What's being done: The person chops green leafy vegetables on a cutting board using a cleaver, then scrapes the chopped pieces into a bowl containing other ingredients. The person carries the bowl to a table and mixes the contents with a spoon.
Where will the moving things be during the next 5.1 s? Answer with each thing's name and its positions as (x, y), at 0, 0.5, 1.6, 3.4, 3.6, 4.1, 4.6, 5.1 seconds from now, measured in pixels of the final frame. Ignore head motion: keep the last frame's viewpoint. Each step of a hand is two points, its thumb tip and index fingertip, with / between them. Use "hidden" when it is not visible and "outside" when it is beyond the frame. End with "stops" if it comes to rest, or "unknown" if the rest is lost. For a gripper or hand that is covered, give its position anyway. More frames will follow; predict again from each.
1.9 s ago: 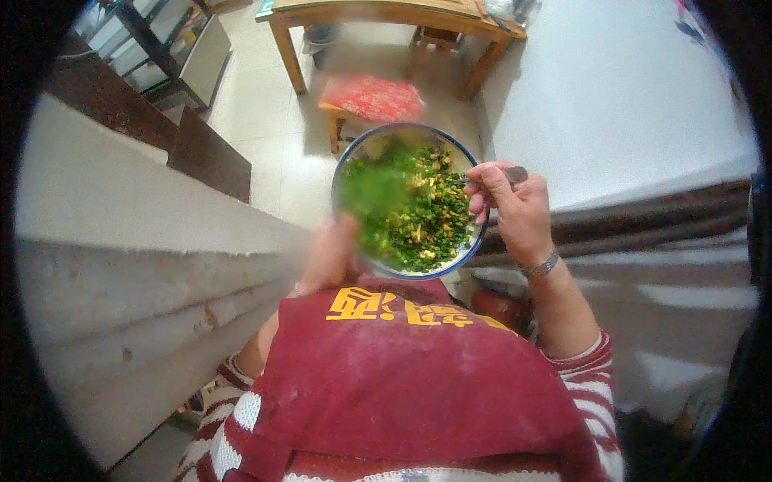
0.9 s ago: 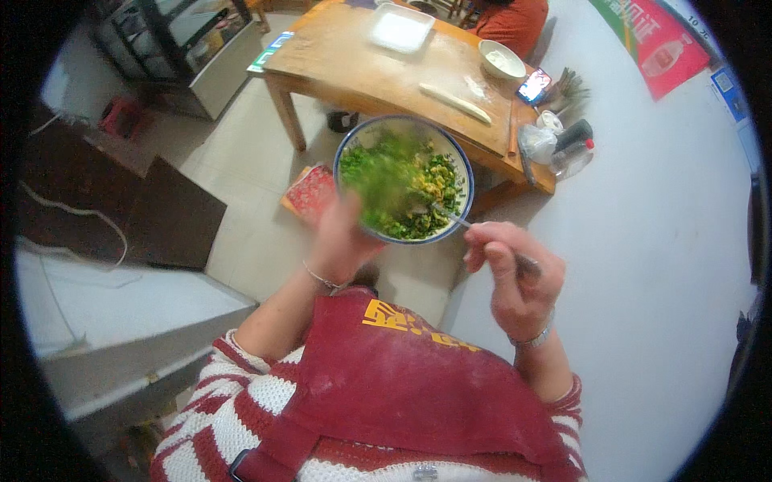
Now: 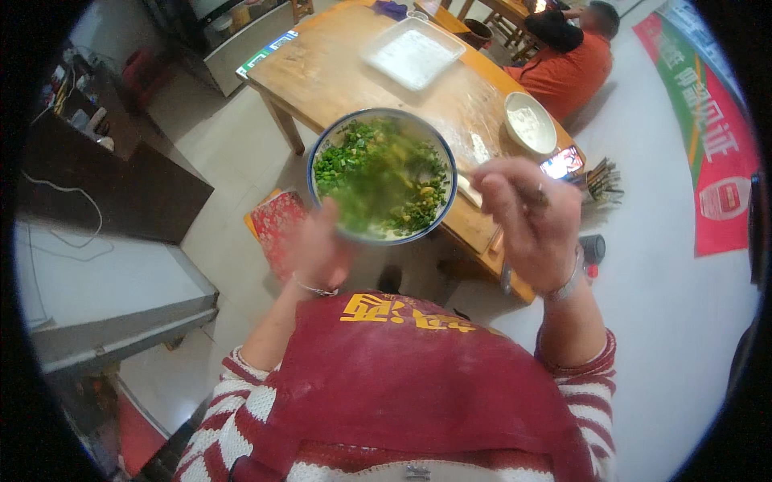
blue-rimmed bowl of chopped greens and egg: (382, 176) (420, 77) (355, 51) (352, 39) (354, 38) (356, 33) (358, 29) (361, 27)
metal spoon: (475, 177) (480, 61) (370, 13) (387, 30) (387, 31) (393, 24) (397, 20) (375, 21)
left hand: (334, 193)/(359, 191) (377, 83)/(390, 94) (326, 42)/(341, 51) (323, 49)/(336, 32) (325, 48)/(338, 33) (329, 42)/(339, 29) (333, 36)/(343, 27) (337, 34)/(346, 23)
right hand: (492, 181)/(485, 176) (488, 50)/(475, 60) (375, 18)/(370, 14) (389, 20)/(386, 29) (397, 20)/(390, 28) (402, 12)/(399, 25) (403, 10)/(397, 18) (376, 22)/(374, 20)

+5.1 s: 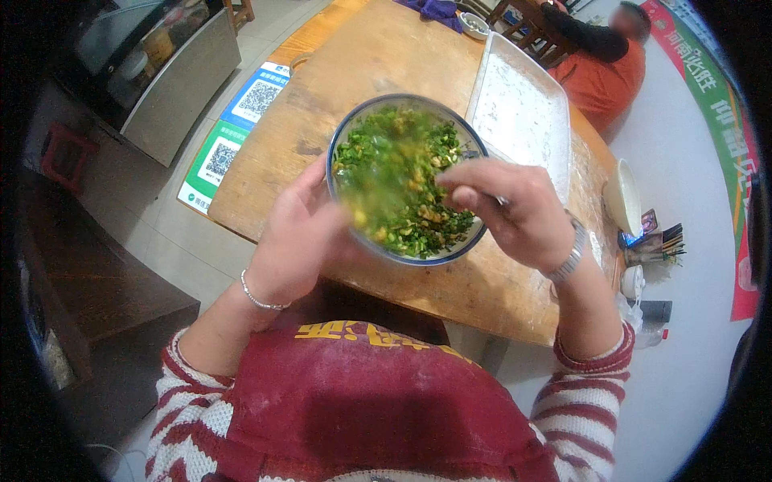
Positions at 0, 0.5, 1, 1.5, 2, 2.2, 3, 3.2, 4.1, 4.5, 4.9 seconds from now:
blue-rimmed bowl of chopped greens and egg: (408, 180) (424, 174) (451, 183) (460, 178) (463, 170) (462, 168) (461, 165) (472, 159) (468, 155) (464, 156) (469, 152)
metal spoon: (456, 183) (490, 163) (530, 179) (540, 170) (544, 187) (519, 206) (567, 185) (543, 247) (552, 188) (572, 157) (529, 155)
left hand: (359, 206)/(362, 155) (374, 206)/(373, 147) (397, 208)/(398, 157) (418, 201)/(417, 164) (420, 192)/(414, 146) (419, 188)/(409, 139) (408, 188)/(407, 140) (420, 184)/(416, 132) (437, 179)/(416, 127) (410, 176)/(418, 131) (420, 169)/(423, 123)
right hand: (461, 190)/(451, 181) (501, 170)/(491, 165) (553, 169)/(532, 177) (556, 154)/(531, 166) (562, 167)/(548, 188) (537, 186)/(513, 198) (608, 197)/(574, 187) (559, 262)/(541, 244) (572, 191)/(555, 187) (602, 169)/(586, 162) (542, 140)/(519, 146)

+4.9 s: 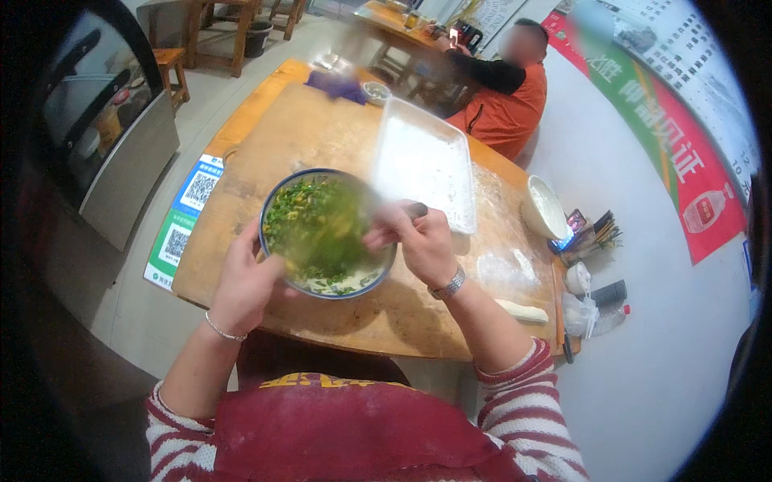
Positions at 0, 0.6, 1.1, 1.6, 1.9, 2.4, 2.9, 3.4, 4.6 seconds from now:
blue-rimmed bowl of chopped greens and egg: (328, 234) (328, 236) (333, 244) (333, 248) (331, 248) (336, 251) (336, 255) (344, 259) (345, 259)
metal spoon: (381, 222) (367, 253) (368, 183) (390, 213) (348, 220) (397, 226) (391, 222) (402, 276) (422, 252)
left hand: (290, 254)/(293, 219) (297, 269)/(288, 219) (276, 252)/(283, 213) (299, 273)/(296, 230) (301, 274)/(296, 232) (297, 276)/(294, 229) (301, 277)/(300, 233) (310, 296)/(301, 238) (340, 390)/(345, 378)
right hand: (387, 207)/(374, 217) (370, 258)/(364, 251) (383, 193)/(372, 190) (399, 222)/(389, 215) (361, 236)/(349, 228) (411, 212)/(401, 223) (404, 212)/(396, 222) (420, 261)/(404, 271) (395, 359)/(390, 362)

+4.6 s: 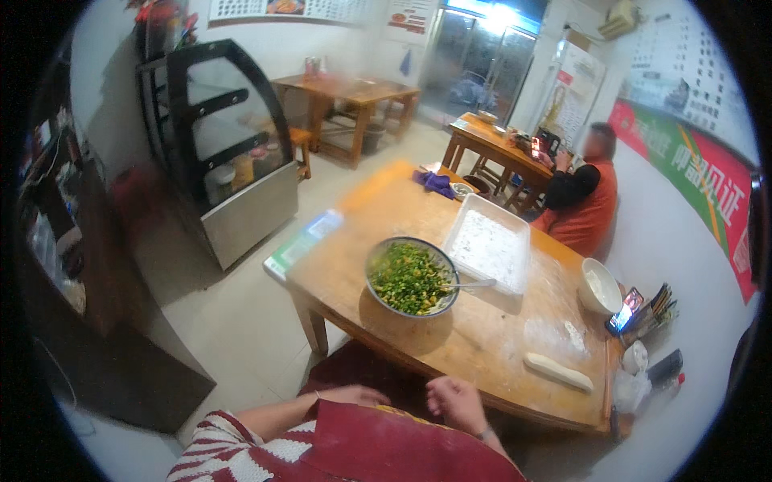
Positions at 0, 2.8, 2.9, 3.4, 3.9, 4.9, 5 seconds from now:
metal spoon: (466, 284) (466, 284) (466, 284) (461, 284) (462, 249) (441, 295) (453, 281)
left hand: (379, 406)/(387, 403) (348, 266)/(352, 188) (297, 272)/(306, 180) (325, 269)/(328, 256) (375, 295)/(374, 277) (383, 304)/(380, 272) (378, 302)/(374, 275)
right hand: (434, 382)/(430, 387) (628, 310)/(659, 277) (608, 305)/(635, 274) (471, 279)/(461, 282) (477, 263)/(473, 260) (442, 306)/(440, 294) (456, 292)/(453, 287)

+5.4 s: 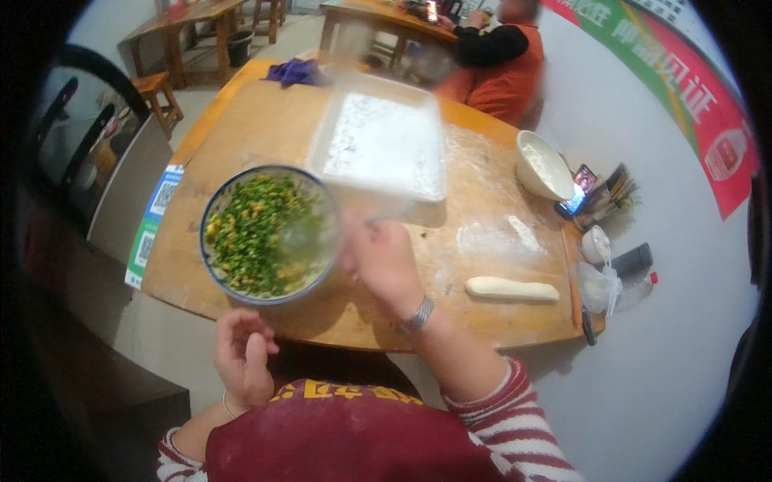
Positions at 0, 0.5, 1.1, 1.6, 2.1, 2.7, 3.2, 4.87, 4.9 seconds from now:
metal spoon: (338, 230) (347, 225) (347, 225) (347, 225) (346, 228) (362, 233) (349, 200) (300, 223) (302, 228)
left hand: (256, 332)/(255, 313) (419, 257)/(426, 245) (393, 390)/(416, 380) (191, 291)/(207, 262) (206, 250)/(208, 234) (238, 285)/(225, 245) (220, 258)/(229, 226) (224, 284)/(229, 237) (224, 284)/(229, 238)
right hand: (347, 216)/(340, 234) (431, 359)/(412, 368) (410, 357)/(382, 357) (352, 174)/(301, 178) (401, 172)/(360, 189) (366, 215)/(354, 221) (339, 196)/(327, 189) (285, 224)/(255, 213) (288, 230)/(258, 220)

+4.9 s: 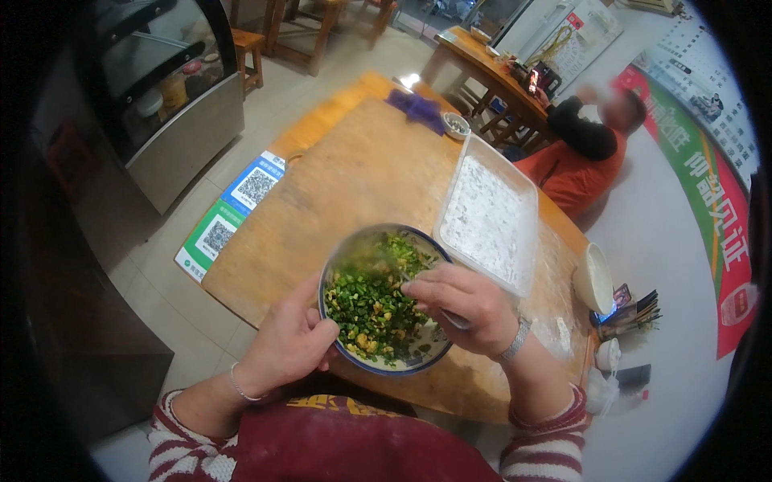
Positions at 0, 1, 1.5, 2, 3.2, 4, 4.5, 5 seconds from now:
blue-rimmed bowl of chopped greens and egg: (387, 299) (395, 303) (394, 304) (395, 306) (396, 307) (387, 321) stops
metal spoon: (420, 293) (465, 312) (473, 312) (468, 327) (470, 345) (473, 288) (451, 311) (475, 331)
left hand: (327, 326)/(338, 275) (330, 322)/(334, 271) (330, 323)/(337, 271) (329, 325)/(339, 273) (336, 328)/(342, 272) (320, 300)/(345, 262) (330, 282)/(348, 262) (324, 333)/(340, 286)
right hand: (427, 304)/(409, 289) (471, 302)/(451, 314) (482, 310)/(477, 318) (475, 320)/(455, 325) (481, 367)/(476, 361) (486, 312)/(483, 302) (463, 327)/(459, 317) (497, 333)/(483, 343)

